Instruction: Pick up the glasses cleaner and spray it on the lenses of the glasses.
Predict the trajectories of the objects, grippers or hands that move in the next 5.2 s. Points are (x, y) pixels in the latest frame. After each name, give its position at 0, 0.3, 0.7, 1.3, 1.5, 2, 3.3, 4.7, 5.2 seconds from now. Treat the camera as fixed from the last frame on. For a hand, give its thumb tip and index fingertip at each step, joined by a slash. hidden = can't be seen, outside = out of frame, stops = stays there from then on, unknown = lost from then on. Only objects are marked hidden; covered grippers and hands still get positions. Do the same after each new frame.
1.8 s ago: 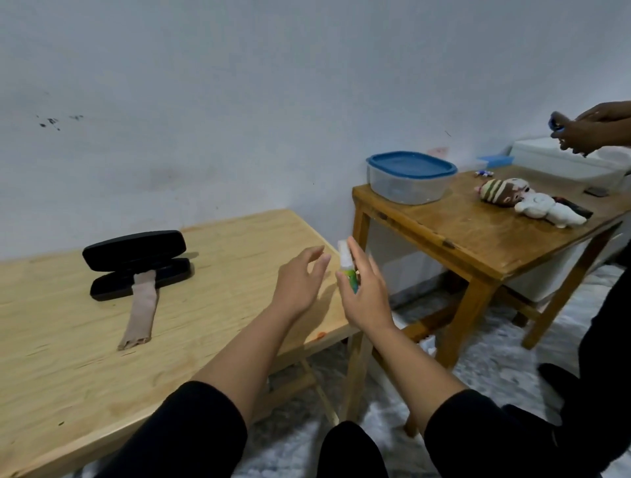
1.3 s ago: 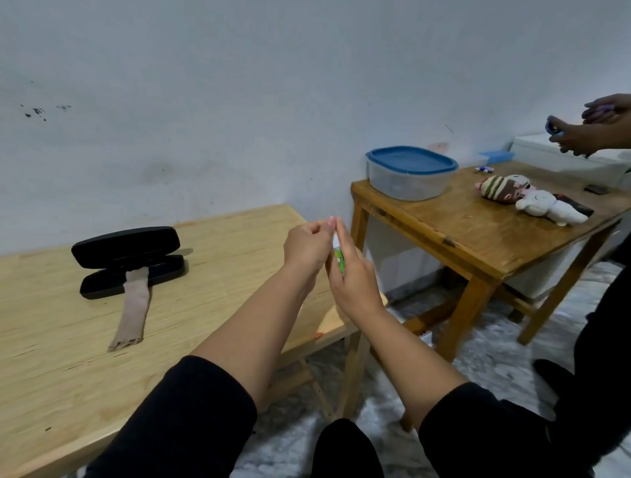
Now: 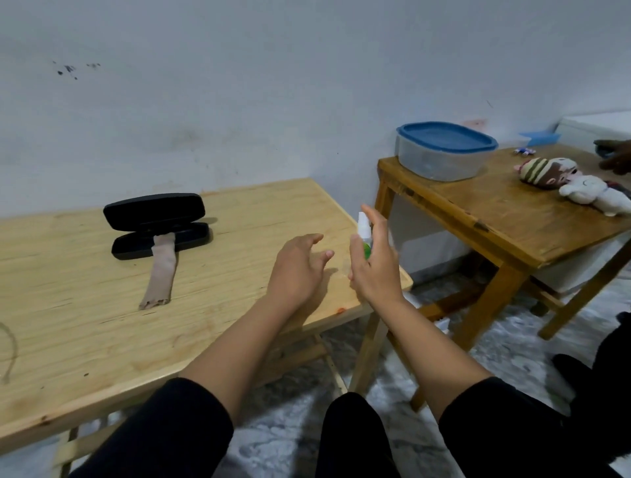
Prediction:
small white spray bottle with green label: (366, 239) (300, 229) (152, 225) outside outside (20, 259) (25, 250) (237, 198) (372, 233)
clear-framed glasses: (8, 350) (8, 350) (8, 350) (8, 350) outside outside outside (114, 185) (259, 199)
left hand: (330, 248)/(320, 232) (241, 231)/(225, 215) (33, 248)/(0, 234) outside outside outside outside (42, 196)/(58, 191) (203, 195)/(216, 195)
right hand: (353, 232)/(360, 204) (287, 221)/(291, 192) (131, 221)/(128, 186) outside outside outside outside (233, 179)/(231, 153) (374, 221)/(378, 197)

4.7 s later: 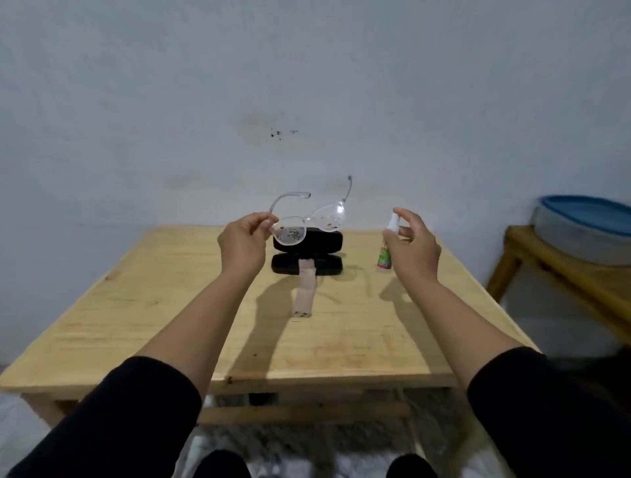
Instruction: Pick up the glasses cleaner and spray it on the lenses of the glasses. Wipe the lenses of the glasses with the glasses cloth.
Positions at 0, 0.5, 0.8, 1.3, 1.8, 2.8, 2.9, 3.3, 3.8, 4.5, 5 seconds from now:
small white spray bottle with green label: (388, 244) (515, 304) (520, 322) (518, 323) (513, 329) stops
clear-framed glasses: (309, 221) (404, 248) (419, 256) (415, 255) (390, 236) (222, 248) (224, 248) (228, 251) (245, 257) (277, 261) (279, 259)
beige glasses cloth: (306, 288) (306, 288) (306, 288) (306, 288) (306, 288) (306, 288) (306, 288) (303, 297) (301, 304) (291, 259) (292, 259)
left hand: (268, 221)/(278, 220) (366, 238)/(374, 240) (382, 246)/(390, 247) (376, 245)/(384, 243) (351, 224)/(360, 225) (176, 245)/(186, 244) (179, 246)/(188, 244) (187, 248)/(197, 246) (203, 254)/(213, 252) (241, 257)/(252, 257) (244, 256)/(253, 256)
right hand: (393, 230)/(394, 209) (522, 293)/(529, 270) (526, 310)/(533, 287) (524, 313)/(532, 283) (509, 266)/(517, 252) (294, 271)/(291, 263) (295, 271)/(292, 265) (302, 269)/(300, 264) (303, 293)/(306, 294) (305, 252)/(305, 254) (302, 254)/(297, 250)

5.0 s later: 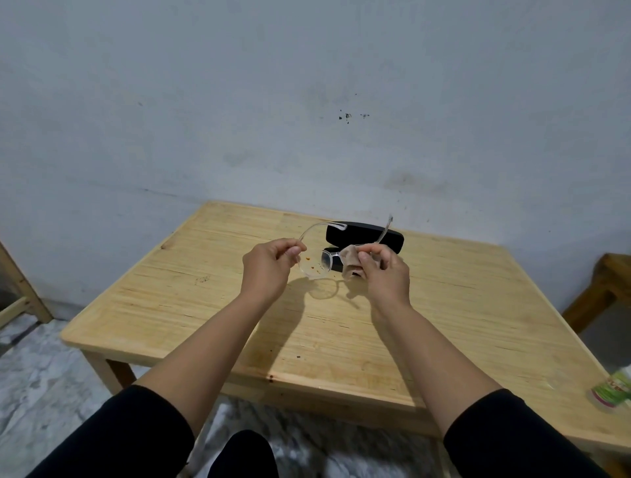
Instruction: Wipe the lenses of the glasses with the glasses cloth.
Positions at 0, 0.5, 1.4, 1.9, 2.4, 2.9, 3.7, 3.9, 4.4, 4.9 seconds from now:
beige glasses cloth: (351, 260) (357, 263) (357, 260) (346, 276) (361, 256) (362, 247) (345, 280) (350, 275) (345, 252) (339, 272)
left hand: (297, 247)/(307, 249) (301, 248)/(311, 250) (307, 245)/(318, 249) (293, 245)/(305, 248) (298, 254)/(311, 255) (291, 253)/(309, 250) (275, 251)/(297, 245) (272, 250)/(294, 247) (283, 249)/(304, 247) (271, 250)/(296, 242)
right hand: (358, 254)/(355, 249) (370, 259)/(370, 253) (366, 255)/(364, 248) (354, 270)/(345, 270) (371, 253)/(367, 243) (377, 248)/(375, 237) (353, 271)/(342, 278) (365, 269)/(351, 268) (353, 251)/(352, 241) (346, 270)/(338, 264)

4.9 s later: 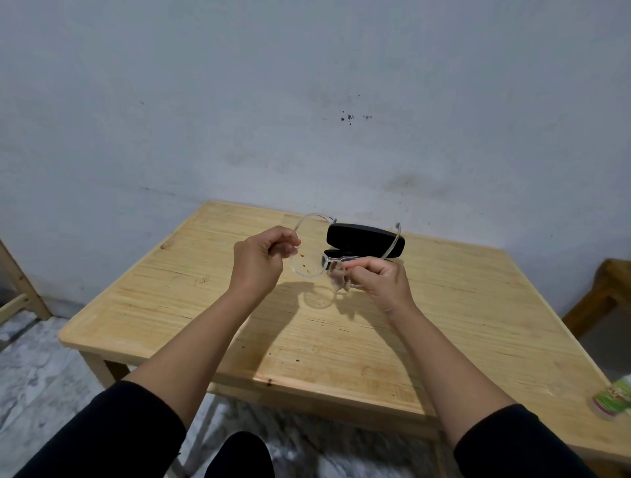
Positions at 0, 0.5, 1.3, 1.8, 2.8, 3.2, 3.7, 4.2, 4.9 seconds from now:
clear-framed glasses: (331, 260) (334, 255) (330, 258) (337, 258) (332, 257) (328, 248) (344, 251) (355, 249) (345, 257)
beige glasses cloth: (340, 276) (357, 260) (343, 271) (359, 261) (357, 277) (352, 273) (329, 258) (334, 255) (318, 277)
left hand: (271, 252)/(296, 244) (270, 253)/(294, 248) (270, 254)/(295, 245) (273, 258)/(300, 247) (293, 250)/(301, 247) (288, 251)/(295, 247) (301, 254)/(310, 251) (315, 261)/(323, 260) (299, 256)/(310, 254)
right hand: (347, 273)/(339, 267) (368, 258)/(367, 251) (350, 269)/(346, 261) (373, 264)/(367, 252) (366, 272)/(361, 266) (359, 277)/(361, 272) (334, 259)/(338, 252) (343, 260)/(342, 249) (328, 268)/(321, 267)

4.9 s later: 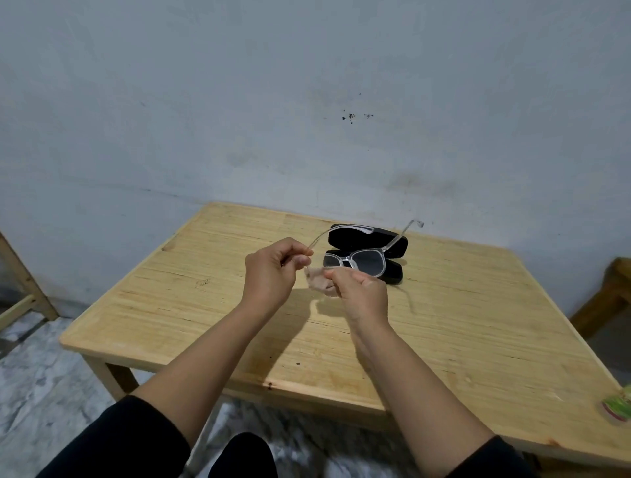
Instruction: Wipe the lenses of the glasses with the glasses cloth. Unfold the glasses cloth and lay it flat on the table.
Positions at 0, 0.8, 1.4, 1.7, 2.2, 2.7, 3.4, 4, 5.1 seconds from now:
clear-framed glasses: (346, 259) (350, 261) (354, 253) (347, 254) (278, 237) (198, 272) stops
beige glasses cloth: (318, 279) (317, 278) (332, 266) (317, 273) (304, 284) (297, 295) (303, 295) (361, 290) (379, 298)
left hand: (300, 258)/(310, 256) (303, 259)/(311, 258) (312, 265)/(319, 264) (304, 262)/(311, 258) (233, 253)/(240, 248) (137, 283)/(147, 276) (183, 283)/(189, 267) (347, 278)/(350, 278) (393, 254)/(382, 257)
right hand: (329, 270)/(322, 269) (319, 274)/(313, 270) (343, 263)/(342, 253) (318, 268)/(313, 261) (316, 283)/(307, 279) (313, 293)/(307, 287) (319, 290)/(312, 283) (366, 290)/(368, 279) (383, 256)/(375, 259)

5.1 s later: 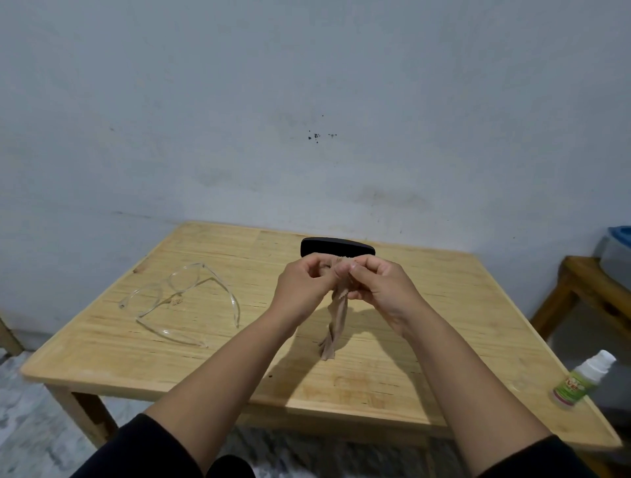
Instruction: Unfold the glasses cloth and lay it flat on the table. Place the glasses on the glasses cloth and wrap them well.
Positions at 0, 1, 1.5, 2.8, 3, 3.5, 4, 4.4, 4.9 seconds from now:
clear-framed glasses: (170, 294) (170, 294) (170, 294) (170, 294) (170, 294) (164, 290) (208, 285) (320, 303) (347, 328)
beige glasses cloth: (337, 306) (352, 292) (345, 324) (333, 343) stops
left hand: (353, 263)/(345, 267) (309, 253)/(314, 245) (302, 332)/(314, 333) (298, 300)/(297, 287) (213, 302)/(223, 285) (133, 330)/(144, 321) (162, 276)/(170, 266) (280, 276)/(289, 270) (310, 299)/(319, 293)
right hand: (347, 266)/(339, 269) (397, 261)/(396, 260) (391, 338)/(384, 336) (350, 302)/(343, 290) (303, 293)/(288, 284) (234, 295)/(216, 290) (260, 252)/(251, 246) (369, 266)/(364, 259) (396, 295)/(391, 286)

